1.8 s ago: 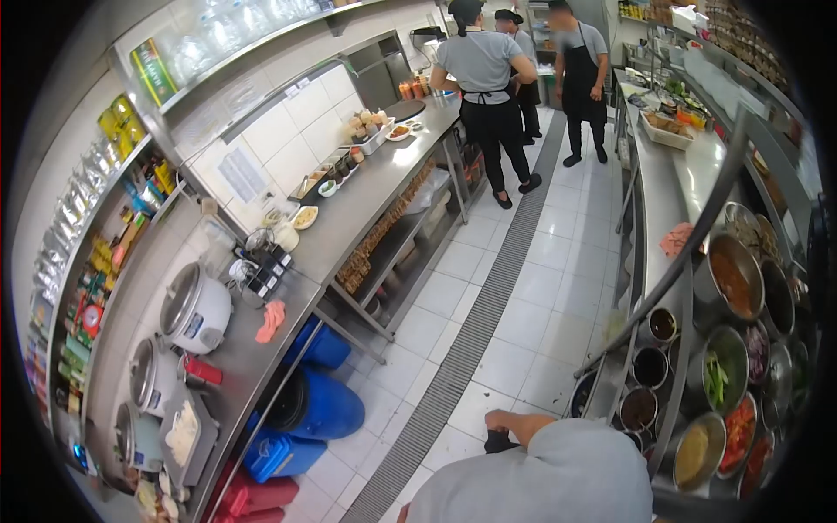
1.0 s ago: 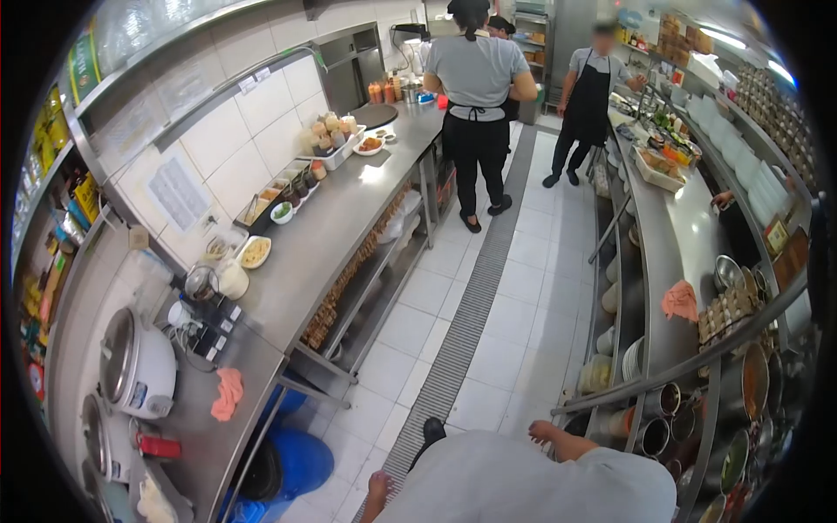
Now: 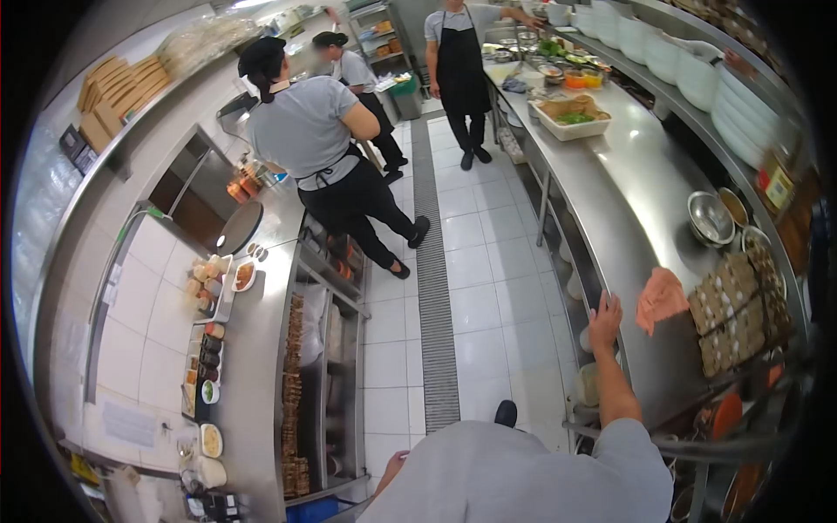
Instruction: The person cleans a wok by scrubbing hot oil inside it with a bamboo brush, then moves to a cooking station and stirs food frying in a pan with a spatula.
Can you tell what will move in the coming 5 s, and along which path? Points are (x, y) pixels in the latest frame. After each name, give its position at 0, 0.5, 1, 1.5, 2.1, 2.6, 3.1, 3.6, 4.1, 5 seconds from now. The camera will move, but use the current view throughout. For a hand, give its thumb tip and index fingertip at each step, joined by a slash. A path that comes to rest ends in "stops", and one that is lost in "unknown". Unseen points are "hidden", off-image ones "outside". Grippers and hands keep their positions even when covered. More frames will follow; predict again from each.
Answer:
left hand: (408, 455)/(406, 449) (429, 396)/(429, 394) (418, 296)/(417, 294) (438, 293)/(437, 294) (447, 274)/(446, 277) (453, 305)/(451, 309) (443, 310)/(440, 313) (450, 303)/(448, 306) (433, 286)/(433, 290) (469, 361)/(465, 363)
right hand: (593, 309)/(606, 290) (593, 256)/(605, 235) (589, 254)/(602, 232) (564, 191)/(569, 175) (539, 152)/(536, 137) (543, 157)/(542, 139) (544, 156)/(542, 140) (542, 159)/(538, 142) (500, 230)/(497, 231) (447, 261)/(443, 262)

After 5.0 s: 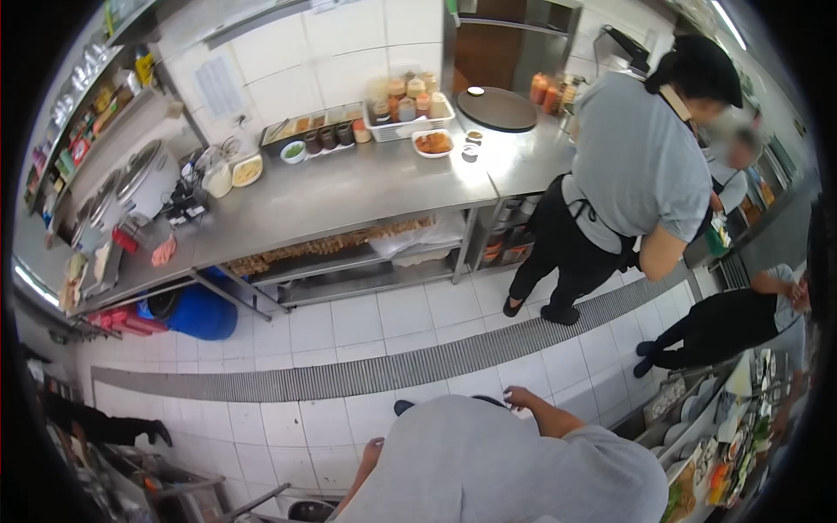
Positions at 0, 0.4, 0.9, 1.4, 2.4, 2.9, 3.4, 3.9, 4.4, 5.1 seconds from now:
left hand: (382, 439)/(382, 433) (334, 434)/(337, 433) (337, 441)/(337, 438) (318, 422)/(320, 422) (259, 453)/(259, 454) (237, 475)/(241, 474) (198, 451)/(203, 451) (211, 504)/(216, 505) (222, 513)/(226, 514) outside
right hand: (503, 397)/(504, 389) (448, 351)/(446, 343) (356, 320)/(353, 318) (277, 307)/(274, 306) (207, 366)/(208, 367) (178, 382)/(181, 386) (174, 379)/(177, 381) (158, 424)/(159, 426) (140, 506)/(141, 506) outside

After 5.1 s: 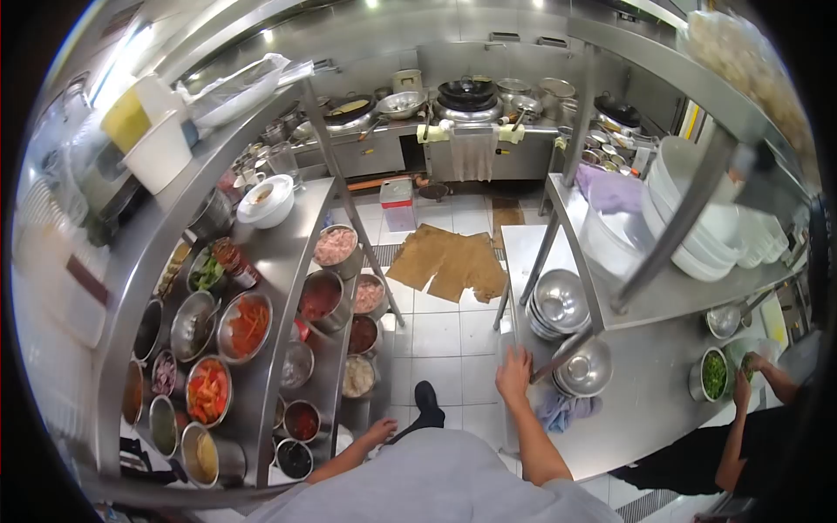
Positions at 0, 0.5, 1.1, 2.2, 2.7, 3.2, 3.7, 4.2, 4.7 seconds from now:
long-handled metal ladle: hidden (522, 117) (522, 117) (522, 117) (522, 117) (518, 100) (506, 63) (512, 87) (525, 121)
left hand: (397, 422)/(397, 420) (405, 320)/(406, 322) (415, 245)/(415, 250) (411, 210)/(411, 212) (407, 184)/(406, 186) (425, 161)/(424, 164) (424, 152)/(425, 155) (435, 165)/(438, 169) (412, 152)/(409, 156)
right hand: (503, 364)/(512, 345) (454, 344)/(456, 335) (503, 213)/(507, 204) (480, 175)/(482, 173) (512, 127)/(515, 132) (511, 100)/(512, 102) (501, 63)/(502, 65) (503, 82)/(504, 84) (516, 127)/(522, 125)

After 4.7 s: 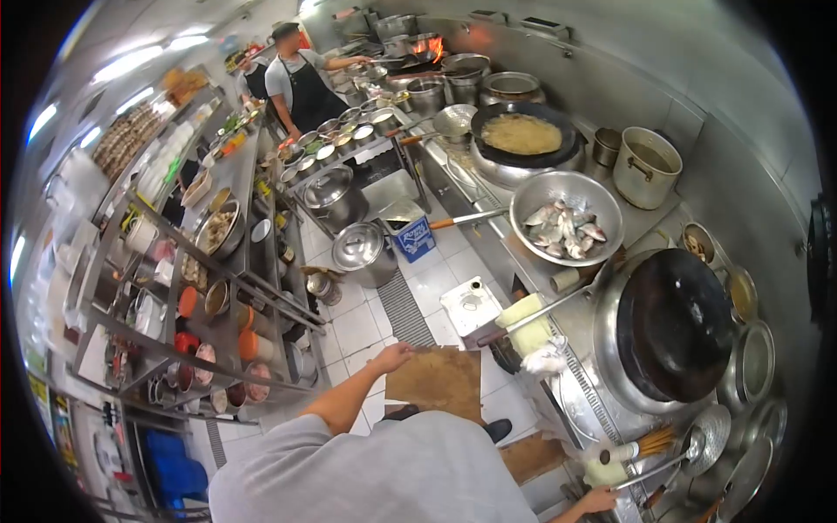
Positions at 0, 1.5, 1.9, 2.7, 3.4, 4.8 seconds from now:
long-handled metal wok spatula: (552, 306) (539, 308) (535, 309) (494, 159) (513, 131) (491, 140)
left hand: (410, 354)/(410, 350) (317, 324)/(319, 323) (333, 281)/(336, 280) (330, 256)/(332, 256) (348, 240)/(349, 241) (341, 230)/(345, 229)
right hand: (613, 481)/(625, 487) (506, 323)/(503, 325) (489, 320)/(494, 323) (442, 182)/(452, 184) (499, 126)/(504, 124) (474, 145)/(475, 146)

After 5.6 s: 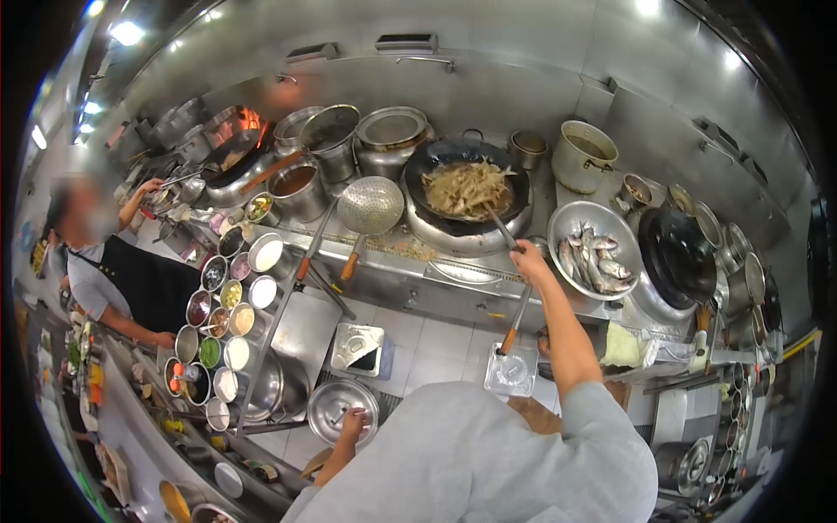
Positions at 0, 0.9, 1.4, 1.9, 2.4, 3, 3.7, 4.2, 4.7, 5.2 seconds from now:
long-handled metal wok spatula: (500, 225) (491, 227) (484, 221) (485, 223) (499, 209) (458, 168) (472, 197) (498, 163) (468, 170) (514, 200)
left hand: (365, 412)/(365, 406) (363, 423)/(363, 418) (363, 427)/(363, 422) (366, 427)/(365, 422) (366, 425)/(366, 420) (368, 435)/(367, 430) (368, 429)/(366, 425) (372, 430)/(370, 428) (370, 453)/(369, 451) (366, 423)/(364, 418)
right hand: (513, 253)/(515, 243) (504, 267)/(510, 256) (494, 250)/(497, 239) (495, 253)/(500, 242) (515, 248)/(519, 235) (488, 190)/(486, 179) (504, 223)/(500, 213) (529, 198)/(526, 181) (500, 189)/(494, 183) (562, 227)/(555, 209)

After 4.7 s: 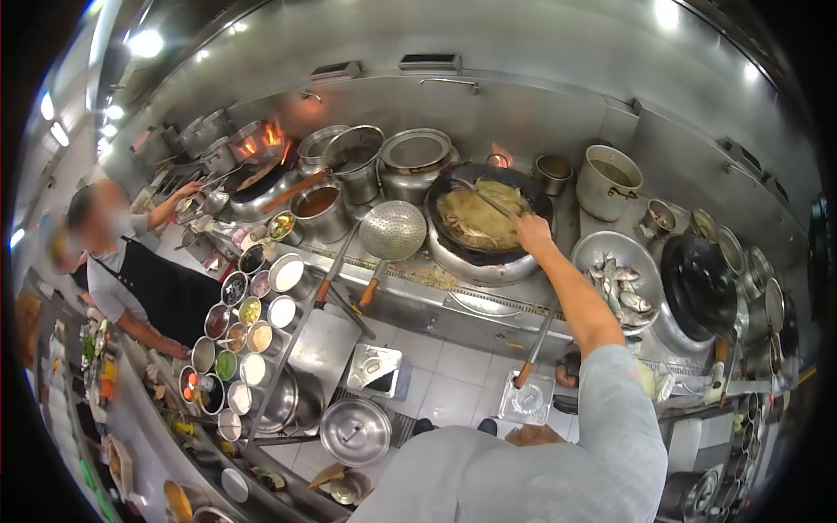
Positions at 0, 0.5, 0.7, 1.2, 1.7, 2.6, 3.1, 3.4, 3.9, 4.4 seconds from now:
long-handled metal wok spatula: (490, 201) (535, 236) (545, 245) (552, 250) (539, 240) (558, 224) (542, 243) (520, 242) (550, 240) (553, 228)
left hand: (378, 475)/(377, 472) (376, 445)/(376, 440) (381, 449)/(380, 443) (379, 449)/(379, 445) (379, 454)/(378, 449) (377, 447)/(376, 441) (378, 454)/(379, 452) (378, 454)/(378, 452) (384, 442)/(386, 440) (380, 456)/(382, 458)
right hand: (522, 222)/(517, 215) (584, 266)/(577, 246) (595, 276)/(589, 256) (603, 288)/(600, 268) (590, 264)/(583, 244) (589, 252)/(588, 236) (574, 262)/(573, 254) (529, 260)/(532, 252) (574, 268)/(575, 258) (579, 261)/(577, 247)

